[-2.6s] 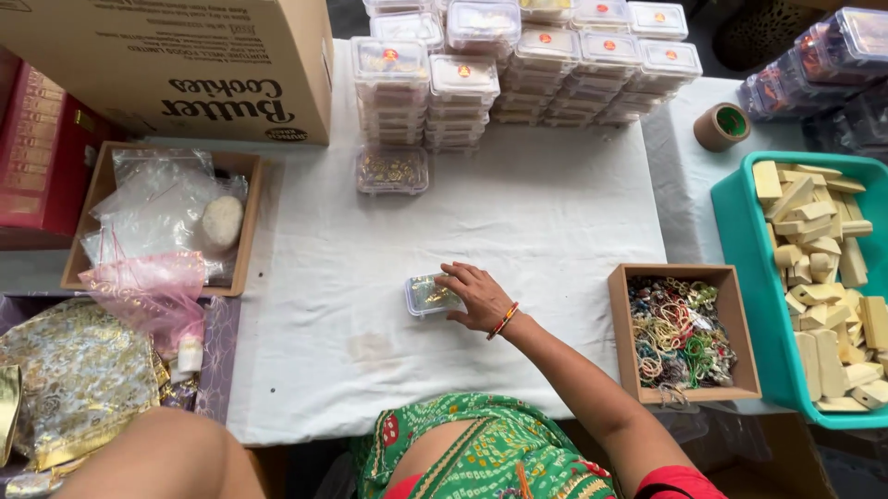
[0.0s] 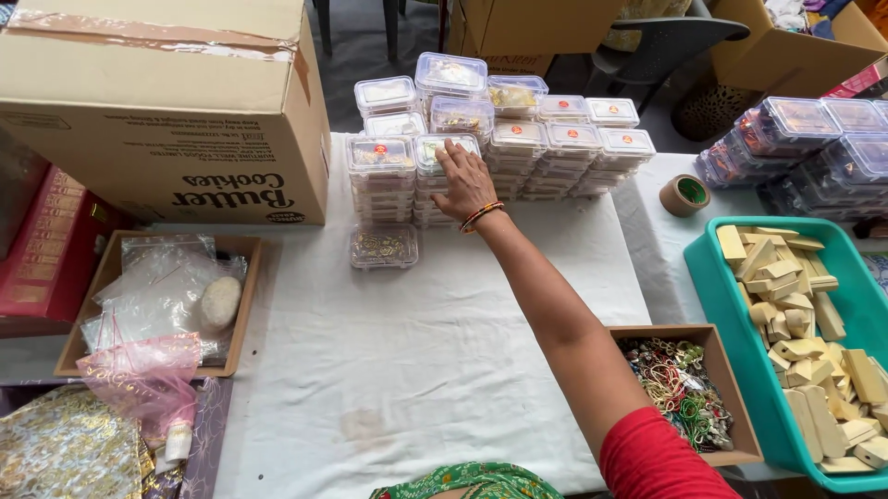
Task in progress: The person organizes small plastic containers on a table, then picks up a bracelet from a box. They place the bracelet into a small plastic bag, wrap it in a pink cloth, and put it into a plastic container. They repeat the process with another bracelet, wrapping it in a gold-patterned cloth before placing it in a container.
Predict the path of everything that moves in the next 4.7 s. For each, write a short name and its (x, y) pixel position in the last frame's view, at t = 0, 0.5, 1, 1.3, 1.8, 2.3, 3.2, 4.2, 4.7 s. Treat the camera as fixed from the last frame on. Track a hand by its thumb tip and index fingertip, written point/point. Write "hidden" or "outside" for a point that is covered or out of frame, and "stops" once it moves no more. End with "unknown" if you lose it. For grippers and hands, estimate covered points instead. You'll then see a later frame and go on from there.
clear plastic container with green-gold cloth: (447, 152) (443, 155) (449, 181) (432, 280) (448, 349) (442, 337) (385, 250) stops
clear plastic container with pinkish patterned cloth: (461, 115) (461, 115) (461, 115) (461, 115) (461, 115) (461, 115) (461, 115) (459, 127) (440, 226)
right hand: (433, 198)/(438, 149) (450, 192)/(452, 153) (475, 200)/(469, 192) (463, 293)/(460, 280) (468, 355)/(461, 324) (462, 349)/(455, 324) (408, 269)/(405, 251) (474, 155)/(472, 119) (470, 242)/(466, 219)

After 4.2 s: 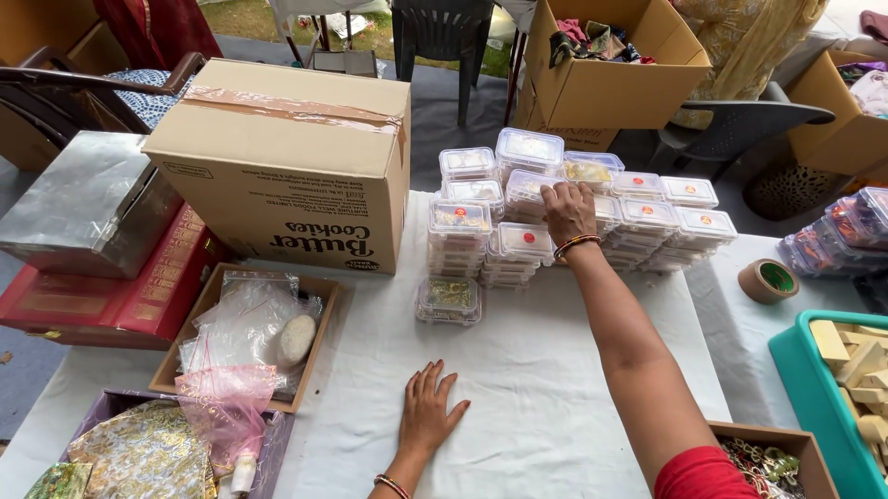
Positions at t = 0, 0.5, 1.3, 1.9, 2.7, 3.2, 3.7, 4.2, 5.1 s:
clear plastic container with pinkish patterned cloth: (533, 190) (511, 283) (505, 385) (456, 290) (446, 287) stops
clear plastic container with gold cloth: (587, 173) (587, 173) (587, 173) (587, 173) (586, 167) (584, 170) (602, 170) (530, 391) (508, 390)
left hand: (469, 402)/(452, 374) (468, 396)/(448, 365) (493, 390)/(497, 360) (463, 345)/(422, 298) (456, 358)/(431, 318) (454, 359)/(433, 320) (451, 363)/(432, 323) (516, 402)/(511, 368) (493, 398)/(486, 356)
right hand: (544, 216)/(545, 182) (537, 301)/(535, 278) (530, 392)/(518, 365) (474, 306)/(473, 292) (597, 190)/(606, 159) (592, 190)/(607, 173) (612, 197)/(624, 189) (543, 390)/(546, 374) (526, 392)/(518, 366)

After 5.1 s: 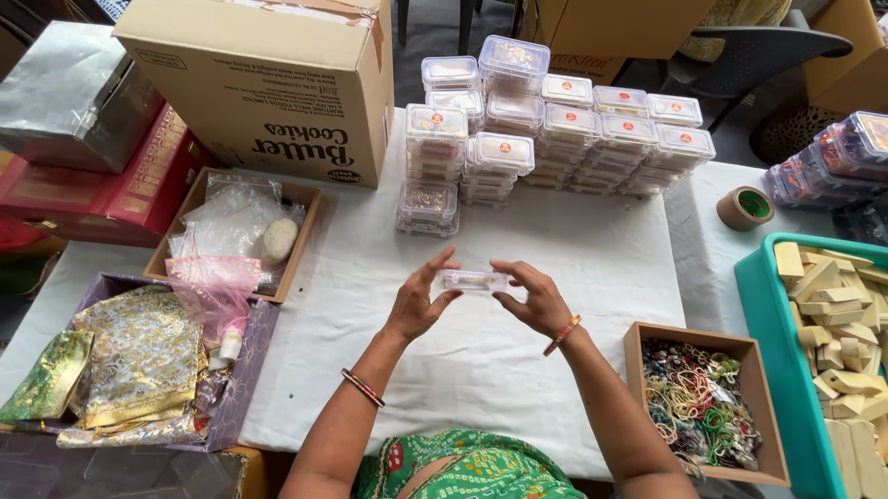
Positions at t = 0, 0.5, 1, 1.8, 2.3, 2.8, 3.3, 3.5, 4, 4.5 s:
clear plastic container with gold cloth: (475, 281) (436, 188) stops
cream beaded bracelet: hidden hidden hidden hidden (678, 371) (675, 339) (536, 336) (519, 278) (521, 294) (478, 274)
left hand: (463, 293)/(458, 255) (423, 207)/(414, 182) (417, 206)/(407, 194) (427, 278)/(418, 265) (421, 279)/(411, 264) (478, 291)/(474, 275) (535, 287)/(520, 303) (508, 259)/(515, 273) (515, 286)/(521, 298) (482, 259)/(481, 263)
right hand: (495, 292)/(489, 267) (456, 214)/(458, 199) (456, 215)/(457, 196) (678, 379)/(685, 364) (674, 369)/(678, 363) (685, 349)/(695, 348) (544, 299)/(551, 296) (528, 298)/(527, 304) (527, 284)/(528, 286) (486, 272)/(479, 284)

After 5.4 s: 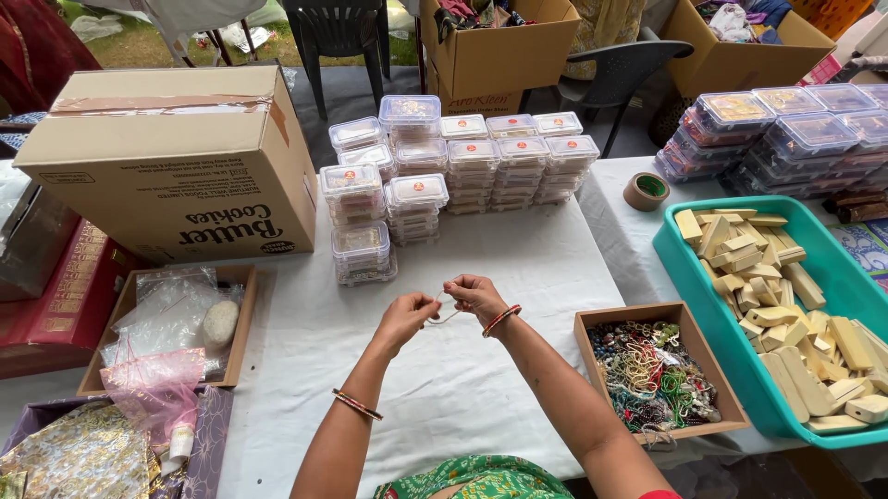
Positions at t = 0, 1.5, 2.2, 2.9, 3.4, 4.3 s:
left hand: (437, 299)/(434, 306) (446, 319)/(445, 314) (459, 317)/(457, 314) (459, 318)/(456, 312) (447, 314)/(451, 312) (440, 309)/(443, 313)
right hand: (444, 284)/(448, 292) (450, 309)/(453, 303) (461, 303)/(459, 295) (457, 302)/(456, 300) (452, 309)/(453, 303) (452, 308)/(450, 300)

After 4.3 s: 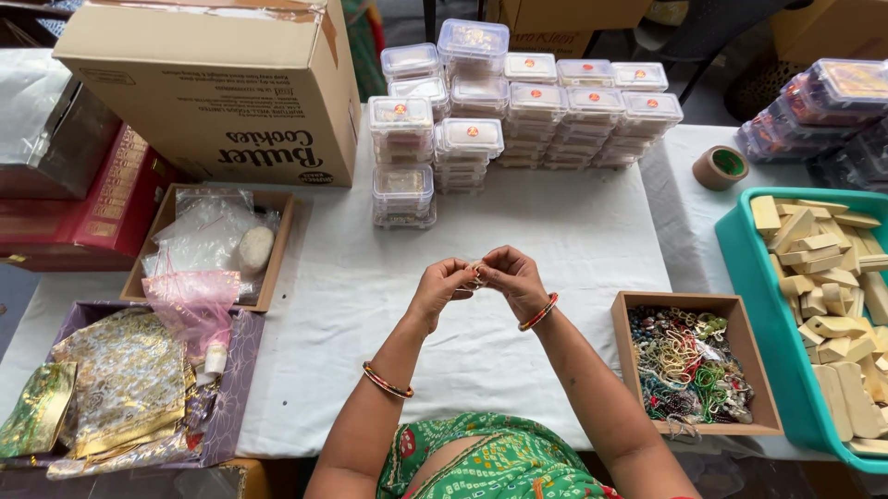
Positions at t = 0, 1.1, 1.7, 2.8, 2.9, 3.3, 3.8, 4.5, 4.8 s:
cream beaded bracelet: (475, 276) (456, 279) (470, 297) stops
small clear plastic bag: hidden hidden hidden hidden hidden hidden hidden (151, 247) (130, 210)
sheer pink cloth pouch: (191, 305) (191, 305) (191, 305) (219, 278) (218, 275) (216, 270) (222, 285) (190, 284) (190, 284)
left hand: (471, 268)/(473, 272) (460, 279)/(457, 266) (251, 257)/(236, 245) (189, 263)/(159, 247) (186, 265)/(165, 253) (178, 253)/(177, 256) (193, 264)/(196, 260) (154, 257)/(117, 251) (119, 222)/(85, 220)
right hand: (485, 269)/(484, 260) (470, 278)/(463, 267) (474, 291)/(471, 284) stops

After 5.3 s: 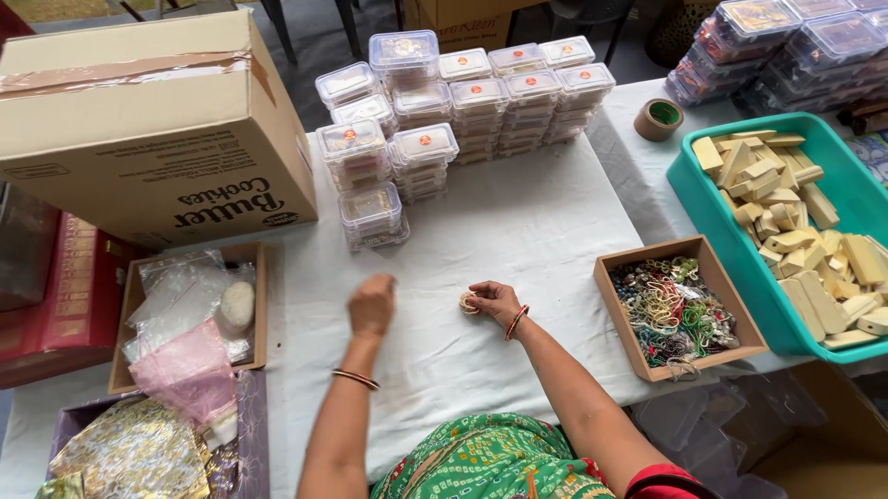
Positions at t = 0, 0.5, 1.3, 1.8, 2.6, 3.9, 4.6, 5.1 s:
cream beaded bracelet: (469, 302) (439, 307) (450, 312) (455, 301) (432, 298) hidden (433, 284) (415, 285)
small clear plastic bag: (384, 281) (429, 285) (429, 307) (433, 320) (426, 303) (429, 280) (426, 269) (435, 264)
left hand: (388, 284)/(390, 284) (429, 304)/(421, 284) (415, 300)/(419, 298) (444, 312)/(422, 304) (422, 313)/(428, 294) (439, 276)/(437, 266) (418, 259)/(396, 237) (408, 263)/(413, 261)
right hand: (470, 299)/(469, 288) (438, 309)/(432, 296) (450, 307)/(447, 305) (454, 298)/(453, 296) (443, 298)/(433, 291) (444, 284)/(442, 280) (445, 263)/(450, 260) (466, 251)/(469, 240)

